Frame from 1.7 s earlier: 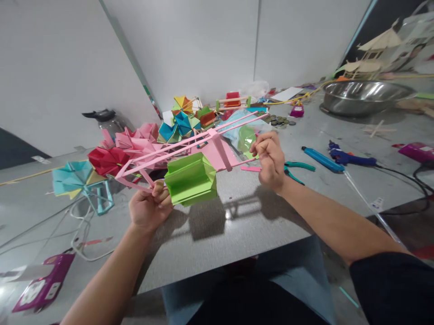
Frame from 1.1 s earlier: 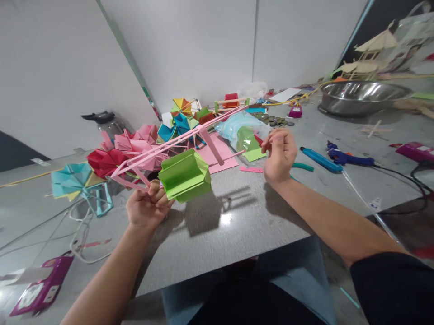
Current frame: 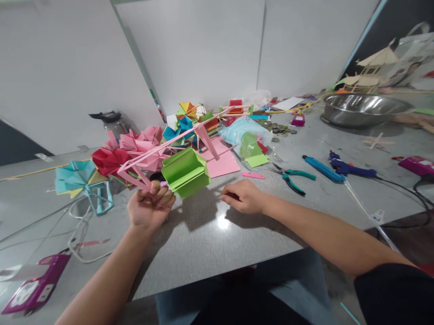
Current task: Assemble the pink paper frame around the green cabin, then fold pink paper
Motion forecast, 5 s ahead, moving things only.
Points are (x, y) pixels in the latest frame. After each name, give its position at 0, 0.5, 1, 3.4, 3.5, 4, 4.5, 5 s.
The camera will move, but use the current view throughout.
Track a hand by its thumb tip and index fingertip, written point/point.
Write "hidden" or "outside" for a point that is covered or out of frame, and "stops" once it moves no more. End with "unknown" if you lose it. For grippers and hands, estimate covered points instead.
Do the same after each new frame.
right hand: (221, 198)/(225, 202) (227, 183)/(229, 180) (226, 184)/(237, 187) (230, 172)/(232, 170) (229, 172)/(233, 171) (230, 175)/(234, 170) (234, 175)/(241, 166) (237, 173)/(239, 180)

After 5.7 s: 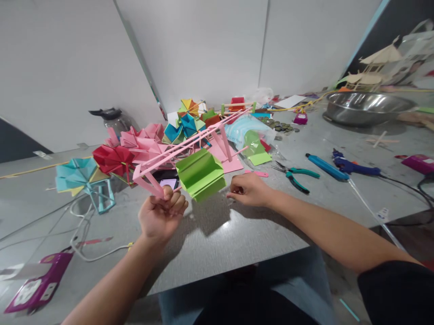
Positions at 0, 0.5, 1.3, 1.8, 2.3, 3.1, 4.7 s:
left hand: (169, 199)/(163, 204) (172, 204)/(169, 205) (174, 204)/(172, 207) (167, 200)/(162, 204) (175, 203)/(170, 205) (190, 215)/(196, 215) (218, 211)/(221, 199)
right hand: (226, 197)/(235, 196) (232, 170)/(233, 170) (230, 171)/(238, 178) (227, 188)/(230, 190) (230, 171)/(229, 178) (234, 166)/(238, 170) (213, 203)/(215, 207)

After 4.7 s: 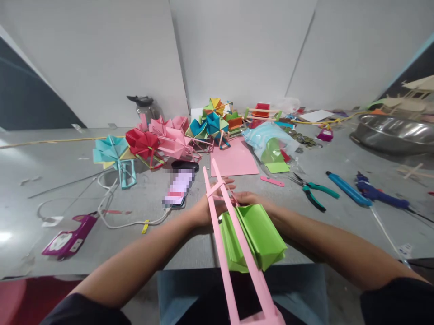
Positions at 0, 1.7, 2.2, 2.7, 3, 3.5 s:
right hand: (228, 199)/(229, 203) (266, 159)/(263, 164) (395, 192)/(383, 184) (367, 194)/(362, 192) (332, 166)/(327, 175) unknown

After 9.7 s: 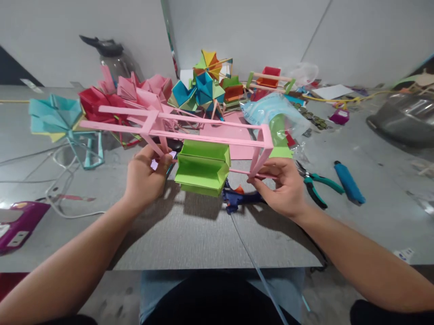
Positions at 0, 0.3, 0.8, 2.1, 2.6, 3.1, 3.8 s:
left hand: (169, 155)/(171, 154) (172, 157)/(174, 156) (174, 157)/(176, 156) (175, 159)/(177, 158) (174, 157)/(177, 157) (169, 154)/(171, 152) (150, 141)/(149, 140)
right hand: (250, 181)/(262, 167) (252, 179)/(264, 172) (252, 180)/(257, 179) (255, 178)/(259, 179) (255, 178)/(261, 181) (258, 175)/(271, 156) (238, 201)/(230, 194)

